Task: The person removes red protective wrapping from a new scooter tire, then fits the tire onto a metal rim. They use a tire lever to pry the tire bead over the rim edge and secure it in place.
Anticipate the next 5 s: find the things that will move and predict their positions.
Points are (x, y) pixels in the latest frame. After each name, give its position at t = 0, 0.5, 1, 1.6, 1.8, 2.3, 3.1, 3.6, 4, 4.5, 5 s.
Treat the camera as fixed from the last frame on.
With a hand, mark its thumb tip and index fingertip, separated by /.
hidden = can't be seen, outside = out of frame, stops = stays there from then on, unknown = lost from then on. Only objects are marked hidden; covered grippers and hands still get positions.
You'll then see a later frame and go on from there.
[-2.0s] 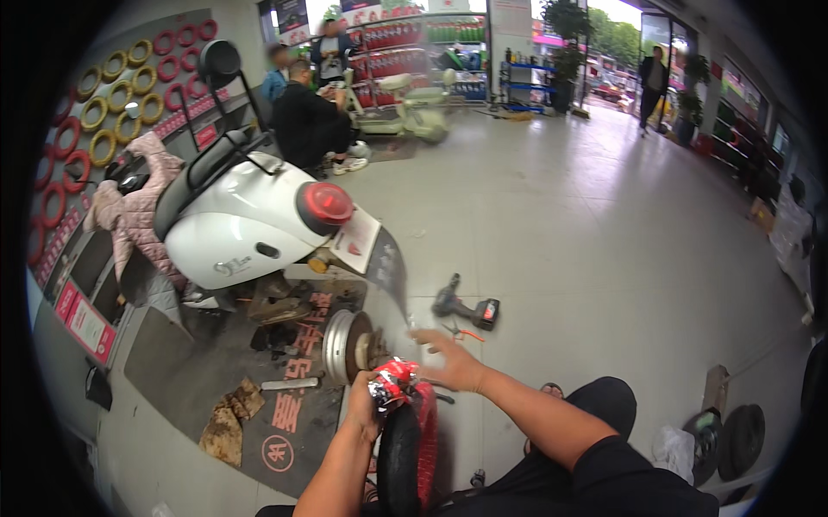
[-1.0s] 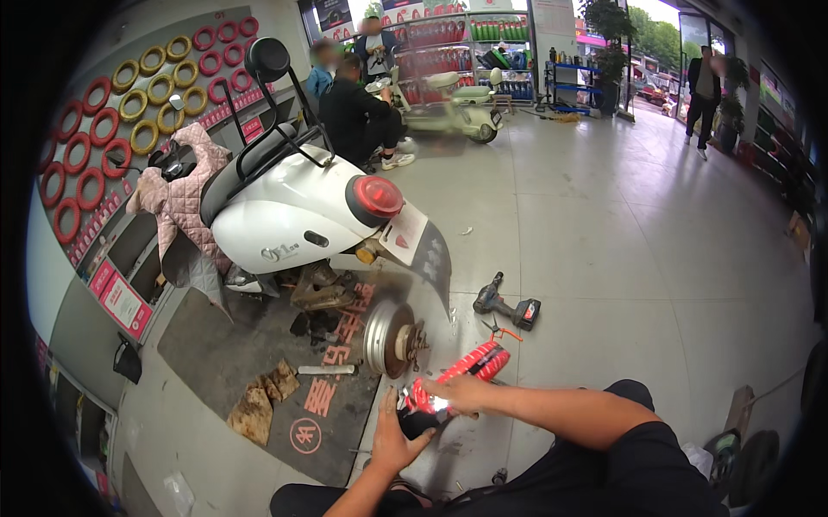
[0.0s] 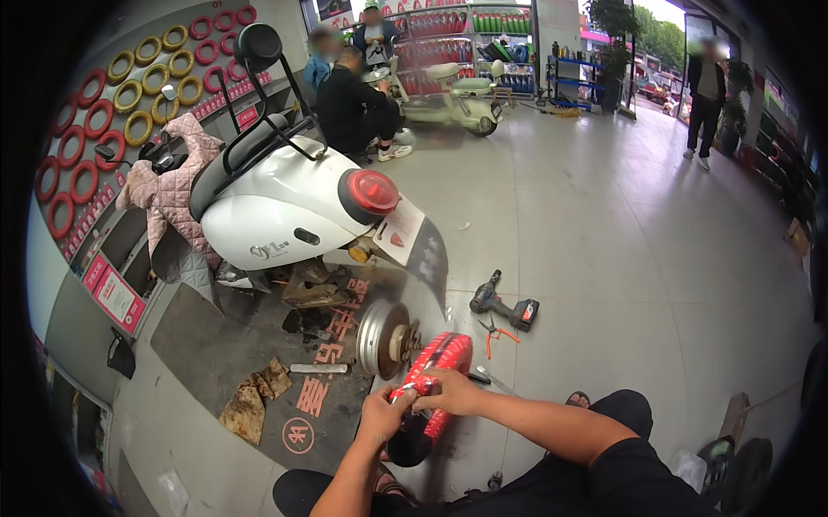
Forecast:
black scooter tire: (430, 398) (426, 399) (423, 423) (409, 431) (417, 430) (406, 428) (389, 427) (392, 431) (407, 422) (391, 442) (391, 443)
strip of red foil wrapping: (414, 390) (425, 396) (467, 416) (411, 432) (415, 432) (387, 397) (422, 431) (410, 424) (389, 442) (354, 369) (365, 395)
red printed tire wrapping: (446, 355) (421, 353) (421, 380) (407, 389) (417, 388) (403, 371) (379, 383) (383, 388) (396, 375) (404, 434) (404, 429)
left hand: (412, 392)/(405, 390) (408, 393)/(415, 392) (413, 412)/(415, 415) (397, 448)/(393, 430) (399, 442)/(397, 422) (383, 394)/(385, 382) (392, 424)/(362, 400) (395, 456)/(390, 432) (392, 449)/(388, 425) (338, 369)/(351, 360) (401, 429)/(364, 400)
right hand: (416, 406)/(419, 377) (423, 373)/(416, 372) (459, 396)/(449, 392) (413, 414)/(410, 419) (404, 408)/(390, 414) (403, 384)/(408, 386) (434, 441)/(434, 423) (381, 433)/(377, 428) (395, 427)/(387, 435) (381, 383)/(375, 350) (387, 396)/(371, 385)

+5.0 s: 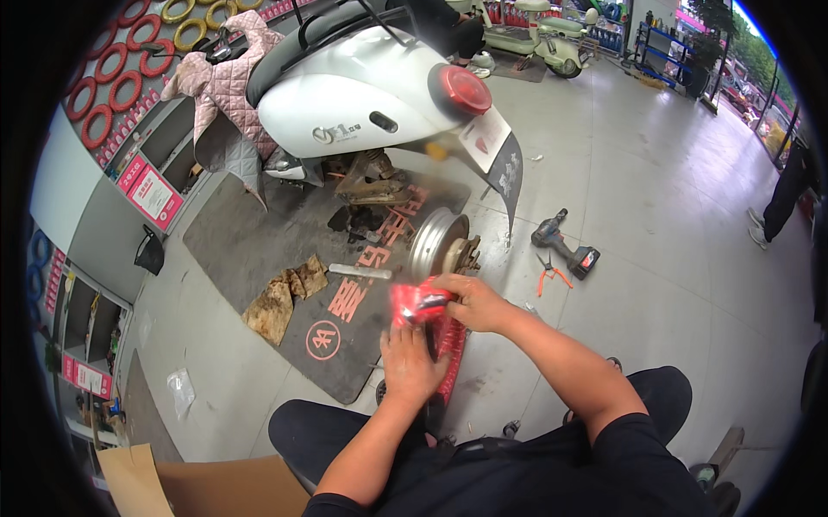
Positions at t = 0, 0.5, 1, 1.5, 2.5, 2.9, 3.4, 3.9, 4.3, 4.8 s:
black scooter tire: (433, 362) (415, 347) (441, 355) (439, 355) (452, 376) (441, 373) (442, 360) (469, 371) (459, 362) (472, 357)
strip of red foil wrapping: (419, 302) (452, 345) (464, 339) (433, 332) (436, 288) (460, 302) (472, 360) (469, 345) (464, 315) (421, 296)
red printed tire wrapping: (452, 349) (418, 298) (476, 312) (437, 302) (450, 352) (457, 380) (451, 304) (491, 320) (467, 300) (452, 358)
left hand: (448, 348)/(416, 307) (421, 344)/(378, 304) (418, 347)/(418, 330) (431, 348)/(433, 336) (431, 301)/(425, 279) (460, 337)/(411, 295) (448, 331)/(420, 309) (454, 379)/(451, 345) (450, 367)/(450, 354) (393, 299)/(410, 300)
right hand: (444, 307)/(429, 291) (476, 343)/(469, 340) (436, 343)/(435, 330) (460, 324)/(461, 324) (430, 290)/(450, 270) (472, 295)/(475, 277) (483, 359)/(483, 349) (453, 344)/(446, 342) (441, 338)/(433, 339) (469, 297)/(476, 270)

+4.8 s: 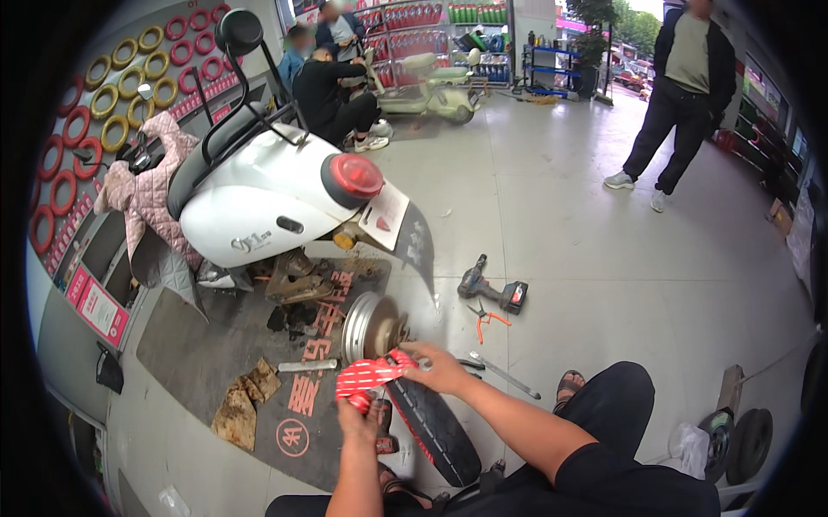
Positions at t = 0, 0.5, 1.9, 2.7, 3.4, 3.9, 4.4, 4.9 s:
black scooter tire: (430, 420) (442, 432) (439, 410) (439, 413) (443, 416) (433, 416) (435, 413) (429, 421)
strip of red foil wrapping: (366, 379) (379, 361) (446, 385) (452, 389) (445, 369) (429, 362) (426, 368) (412, 408)
red printed tire wrapping: (411, 427) (425, 441) (402, 404) (406, 426) (393, 387) (396, 381) (402, 383) (391, 386)
left hand: (343, 386)/(358, 384) (361, 359)/(382, 348) (455, 392)/(454, 367) (448, 400)/(446, 357) (446, 400)/(410, 346) (457, 419)/(460, 398) (451, 417)/(456, 398) (383, 418)/(384, 414)
right hand: (409, 368)/(409, 342) (380, 359)/(390, 366) (460, 392)/(451, 381) (458, 406)/(456, 380) (447, 367)/(451, 360) (436, 362)/(445, 355) (429, 370)/(439, 366) (431, 416)/(431, 408)

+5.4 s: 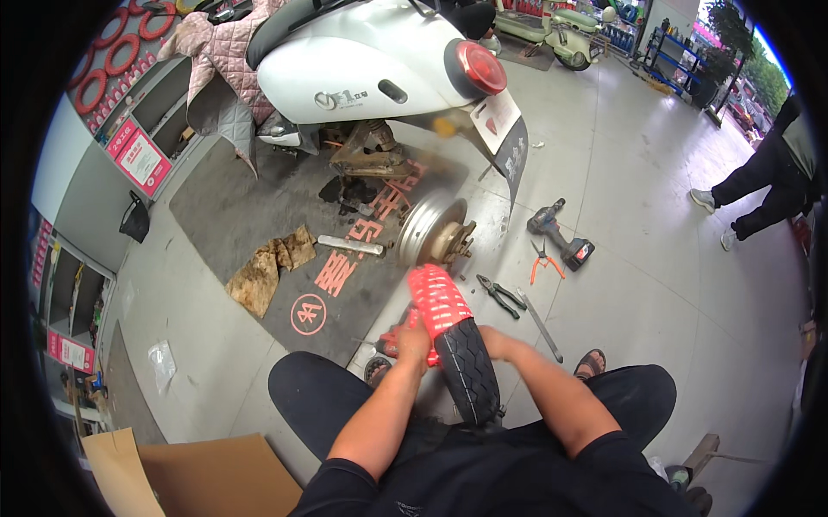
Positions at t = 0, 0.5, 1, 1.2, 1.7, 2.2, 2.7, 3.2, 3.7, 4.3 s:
black scooter tire: (457, 346) (424, 363) (458, 349) (458, 348) (456, 351) (450, 375) (472, 351) (469, 336) (490, 337) (521, 340)
strip of red foil wrapping: (420, 333) (445, 304) (441, 320) (439, 320) (427, 317) (401, 328) (466, 290) (462, 278) (468, 332) (421, 318)
red printed tire wrapping: (436, 295) (381, 311) (430, 298) (429, 298) (420, 294) hidden hidden hidden (495, 293) (507, 307)
left hand: (418, 310)/(428, 316) (420, 272)/(438, 272) (437, 343)/(448, 346) (458, 336)/(473, 337) (428, 333)/(433, 330) (365, 326)/(387, 321) (434, 286)/(435, 278) (472, 349)/(468, 331) (447, 335)/(451, 337) (411, 323)/(412, 309)
right hand: (463, 340)/(458, 334) (442, 320)/(452, 284) (453, 348)/(453, 341) (451, 356)/(450, 346) (437, 319)/(444, 278) (432, 340)/(420, 309) (456, 301)/(463, 284) (455, 339)/(453, 330) (477, 335)/(469, 336) (568, 296)/(549, 290)

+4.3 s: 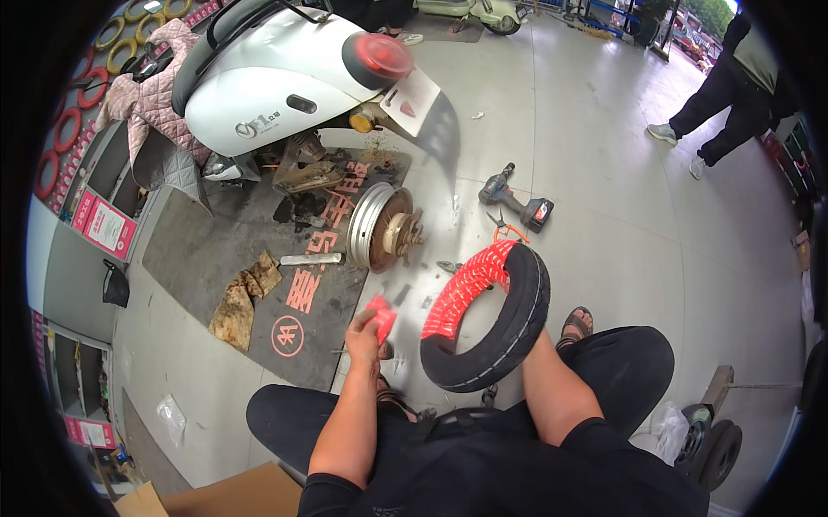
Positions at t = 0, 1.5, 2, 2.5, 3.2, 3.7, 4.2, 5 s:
black scooter tire: (486, 317) (464, 320) (484, 337) (483, 323) (478, 317) (465, 335) (468, 349) (476, 317)
strip of red foil wrapping: (380, 318) (385, 378) stops
red printed tire wrapping: (463, 287) (419, 301) (457, 292) (440, 299) (431, 297) (441, 315) (448, 244) (487, 344)
left hand: (375, 325)/(374, 311) (409, 299)/(409, 296) (460, 267)/(460, 257) (491, 343)/(489, 338) (470, 310)/(474, 300) (445, 266)/(448, 266) (448, 209)/(452, 216) (461, 301)/(481, 302)
right hand: (524, 261)/(503, 259) (472, 320)/(477, 283) (451, 302)/(462, 283) (484, 273)/(480, 273) (471, 256)/(480, 254) (438, 313)/(430, 245) (440, 359)/(425, 327) (492, 298)/(476, 303)

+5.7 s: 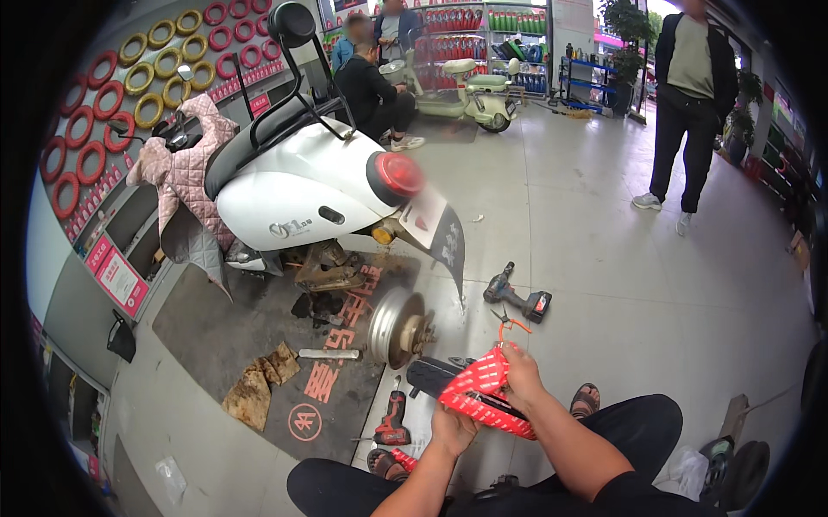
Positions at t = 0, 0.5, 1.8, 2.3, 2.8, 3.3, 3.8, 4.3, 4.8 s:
black scooter tire: (474, 398) (485, 395) (472, 403) (501, 393) (498, 395) (486, 392) (493, 390) (499, 390) (494, 395)
red printed tire wrapping: (486, 388) (485, 391) (474, 419) (512, 410) (502, 414) (488, 419) (478, 389) (487, 389) (510, 428)
left hand: (445, 391)/(471, 382) (463, 371)/(455, 356) (394, 389)/(394, 386) (506, 397)/(500, 393) (483, 384)/(491, 379) (498, 374)/(480, 349) (464, 367)/(454, 357) (473, 352)/(471, 343) (521, 406)/(526, 400)
right hand: (505, 344)/(494, 349) (468, 353)/(457, 354) (476, 371)/(473, 374) (530, 352)/(503, 370) (530, 362)/(517, 370) (493, 356)/(485, 341) (507, 363)/(494, 367) (526, 368)/(508, 376) (527, 374)/(513, 381)

